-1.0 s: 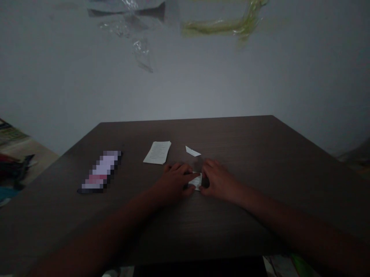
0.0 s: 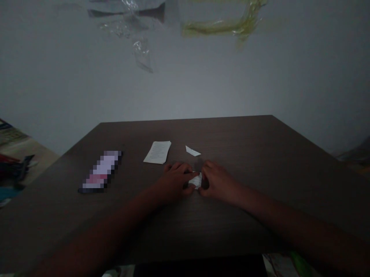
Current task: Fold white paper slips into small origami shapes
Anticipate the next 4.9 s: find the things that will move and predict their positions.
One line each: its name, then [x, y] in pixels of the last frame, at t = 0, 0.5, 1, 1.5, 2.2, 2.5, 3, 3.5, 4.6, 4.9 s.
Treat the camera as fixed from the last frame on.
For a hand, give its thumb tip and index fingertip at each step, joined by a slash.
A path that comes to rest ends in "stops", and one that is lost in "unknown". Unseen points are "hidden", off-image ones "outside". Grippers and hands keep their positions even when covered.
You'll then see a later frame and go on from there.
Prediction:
right hand: [200, 189]/[202, 182] [202, 175]/[206, 172] [202, 174]/[206, 172] [201, 180]/[205, 177] [199, 189]/[203, 184] [200, 183]/[204, 179] [200, 184]/[205, 179] [202, 172]/[206, 169] [203, 170]/[204, 169] [197, 182]/[197, 179]

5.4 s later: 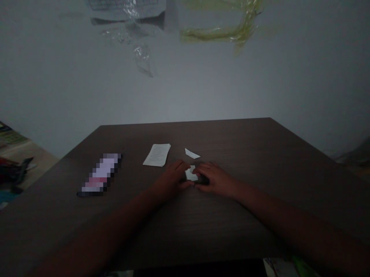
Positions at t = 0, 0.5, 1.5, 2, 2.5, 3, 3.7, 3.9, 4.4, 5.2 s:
left hand: [189, 182]/[193, 170] [183, 181]/[195, 172] [185, 180]/[192, 167] [185, 184]/[191, 187] [188, 184]/[191, 184] [187, 179]/[188, 181] [186, 179]/[187, 180] [186, 178]/[187, 179] [184, 180]/[187, 180] [186, 179]/[188, 175]
right hand: [196, 187]/[192, 178] [196, 181]/[189, 171] [199, 178]/[195, 179] [199, 181]/[197, 183] [196, 177]/[195, 179] [197, 176]/[193, 178] [195, 183]/[190, 179] [196, 183]/[191, 179] [196, 184]/[190, 179] [195, 186]/[189, 177]

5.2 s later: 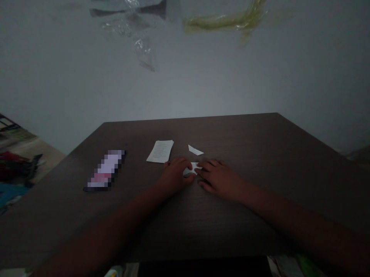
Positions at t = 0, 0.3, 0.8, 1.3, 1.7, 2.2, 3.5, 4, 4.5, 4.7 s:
left hand: [189, 175]/[190, 172] [190, 176]/[195, 170] [190, 176]/[193, 171] [189, 179]/[195, 175] stops
right hand: [198, 182]/[192, 173] [199, 182]/[192, 172] [201, 176]/[197, 175] [204, 172]/[201, 171] [200, 178]/[198, 170] [203, 169]/[204, 164] [202, 183]/[194, 182] [200, 186]/[193, 183] stops

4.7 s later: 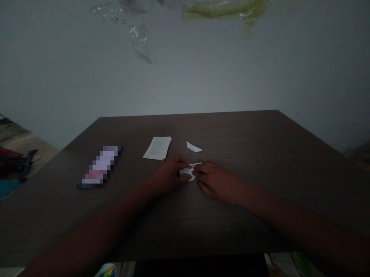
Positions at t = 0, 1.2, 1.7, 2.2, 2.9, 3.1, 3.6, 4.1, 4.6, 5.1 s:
right hand: [198, 183]/[190, 179] [195, 177]/[188, 176] [194, 178]/[189, 176] [195, 179]/[188, 175] [193, 187]/[188, 175] [193, 187]/[187, 174] [193, 178]/[189, 178] [194, 175]/[189, 175] [192, 179]/[188, 173] [195, 173]/[193, 166]

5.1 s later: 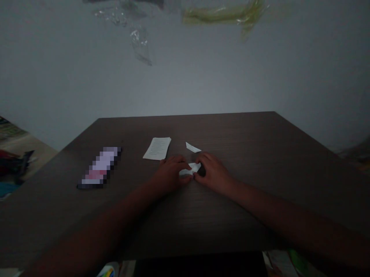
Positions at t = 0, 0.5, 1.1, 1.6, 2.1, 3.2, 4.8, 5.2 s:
left hand: [188, 177]/[190, 172] [189, 178]/[190, 173] [188, 177]/[190, 172] [187, 178]/[190, 172] [185, 180]/[190, 172] [184, 182]/[191, 172] [177, 179]/[184, 182] [183, 174]/[184, 179]
right hand: [194, 173]/[192, 166] [198, 167]/[200, 163] [199, 166]/[201, 162] [200, 167]/[200, 165] [200, 165]/[202, 163] [201, 164]/[202, 161] [198, 185]/[194, 186] [196, 188]/[192, 189]

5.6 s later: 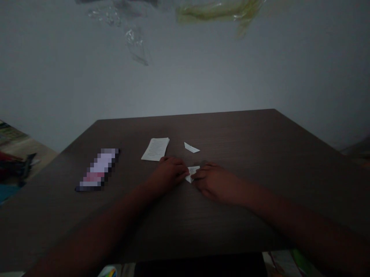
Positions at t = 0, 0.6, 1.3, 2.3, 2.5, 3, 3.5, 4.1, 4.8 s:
left hand: [183, 173]/[186, 178] [184, 174]/[186, 176] [184, 180]/[187, 176] [188, 180]/[188, 176] [187, 180]/[189, 175] [186, 180]/[189, 176] [188, 180]/[190, 177] [188, 181]/[189, 178] [186, 178]/[188, 178]
right hand: [199, 188]/[196, 193] [198, 190]/[192, 190] [200, 186]/[192, 189] [198, 189]/[188, 189] [197, 186]/[188, 186] [198, 183]/[190, 182] [198, 184]/[187, 182] [197, 185]/[189, 184] [201, 186]/[193, 189]

